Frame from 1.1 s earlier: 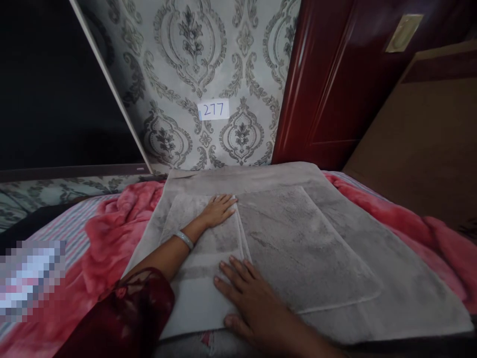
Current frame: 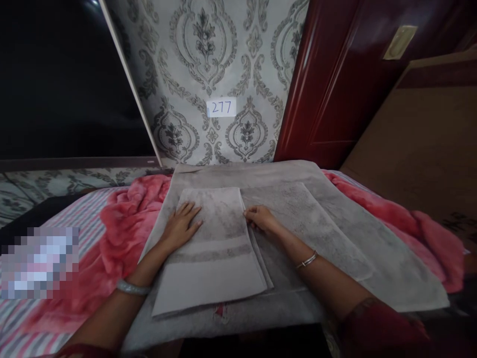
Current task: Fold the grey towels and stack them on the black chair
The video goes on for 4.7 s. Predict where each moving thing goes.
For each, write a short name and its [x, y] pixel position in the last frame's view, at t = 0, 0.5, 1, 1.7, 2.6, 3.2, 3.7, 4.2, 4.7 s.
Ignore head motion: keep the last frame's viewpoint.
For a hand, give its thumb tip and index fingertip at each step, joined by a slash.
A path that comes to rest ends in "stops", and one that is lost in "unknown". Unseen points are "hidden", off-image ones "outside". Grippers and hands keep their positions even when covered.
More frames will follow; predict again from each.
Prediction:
small grey towel with a pale striped end: [250, 242] [248, 239] [249, 238] [249, 237] [252, 238] [253, 234] [254, 226] [245, 227] [250, 227]
left hand: [199, 221]/[200, 209] [204, 232]/[203, 215] [203, 249]/[205, 224] [204, 257]/[206, 229] [204, 256]/[205, 229] [239, 216]/[238, 201] [240, 209]/[239, 196] stops
right hand: [244, 216]/[245, 221] [246, 226]/[251, 231] [243, 238]/[252, 244] [244, 245]/[256, 251] [249, 256]/[255, 259] [236, 283]/[226, 255] [289, 250]/[278, 234] [341, 239]/[340, 233] [348, 236]/[340, 235]

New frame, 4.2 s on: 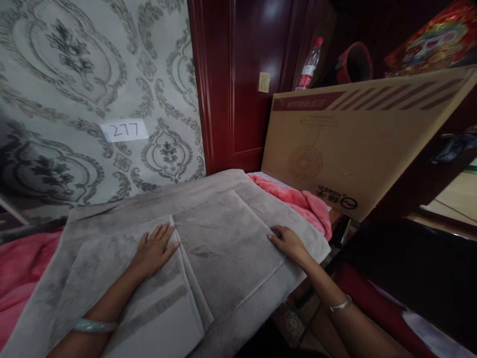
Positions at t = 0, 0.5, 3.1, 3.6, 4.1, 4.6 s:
small grey towel with a pale striped end: [185, 264] [183, 265] [152, 290] [155, 287] [155, 289] [135, 302]
left hand: [175, 243]/[173, 228] [174, 243]/[174, 227] [109, 258]/[114, 246] [111, 250]/[109, 238] [112, 257]/[114, 242] unknown
right hand: [269, 236]/[268, 230] [268, 234]/[265, 234] outside outside outside outside/[110, 344]

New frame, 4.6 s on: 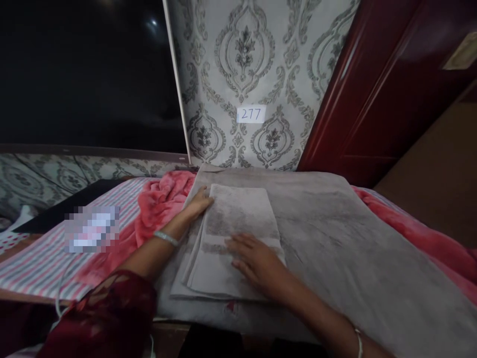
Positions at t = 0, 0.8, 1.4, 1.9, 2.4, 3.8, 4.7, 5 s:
right hand: [230, 265]/[222, 245] [225, 270]/[219, 242] [220, 280]/[206, 256] [221, 283]/[208, 252] [222, 285]/[209, 255] [209, 292]/[195, 256] [200, 343]/[190, 281] [235, 298]/[222, 262]

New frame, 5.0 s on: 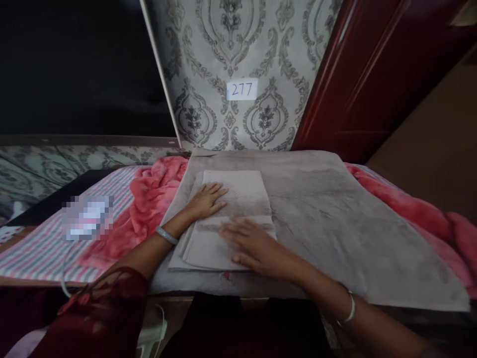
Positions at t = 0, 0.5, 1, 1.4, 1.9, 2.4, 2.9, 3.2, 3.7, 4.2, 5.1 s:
small grey towel with a pale striped end: [230, 214] [229, 215] [229, 218] [230, 219] [230, 216] [231, 207] [239, 156] [240, 220] stops
left hand: [225, 204]/[228, 190] [208, 193]/[204, 184] [196, 186]/[190, 180] [201, 181]/[197, 184] [207, 178]/[199, 177] [206, 168]/[201, 166] [191, 163]/[186, 150] [184, 225]/[194, 219] [240, 245]/[245, 220] [238, 228]/[240, 207] [212, 185]/[210, 182]
right hand: [228, 268]/[215, 239] [259, 224]/[253, 210] [259, 188]/[259, 180] [254, 180]/[255, 185] [256, 179]/[254, 182] [257, 166]/[260, 163] [308, 169]/[302, 152] [301, 241]/[281, 232] [252, 221]/[245, 204] [244, 204]/[244, 191] [275, 190]/[274, 182]

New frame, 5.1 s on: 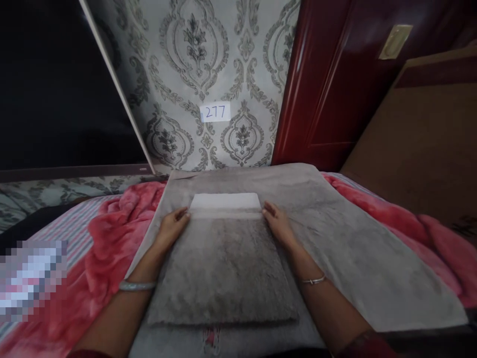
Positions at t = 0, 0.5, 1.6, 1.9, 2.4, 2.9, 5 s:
small grey towel with a pale striped end: [225, 255] [225, 256] [226, 257] [226, 258] [225, 249] [226, 254] [226, 245]
left hand: [192, 214]/[191, 209] [196, 211]/[192, 219] [194, 213]/[193, 214] [199, 214]/[196, 217] [200, 215]/[200, 209] [198, 215]/[199, 206] [190, 271]/[187, 248]
right hand: [260, 211]/[259, 202] [259, 209]/[261, 214] [258, 209]/[257, 208] [257, 210]/[256, 206] [255, 212]/[249, 204] [256, 214]/[250, 203] [270, 268]/[270, 232]

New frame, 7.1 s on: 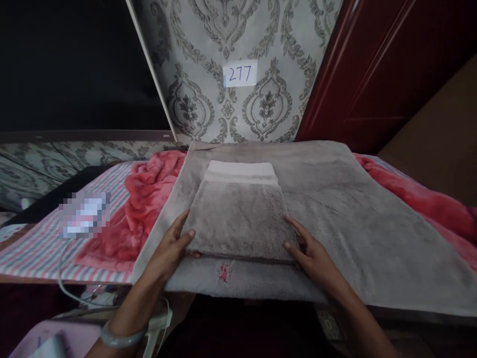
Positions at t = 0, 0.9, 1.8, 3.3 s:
left hand: [200, 230]/[191, 208] [197, 233]/[190, 210] [192, 222]/[185, 204] [199, 234]/[202, 216]

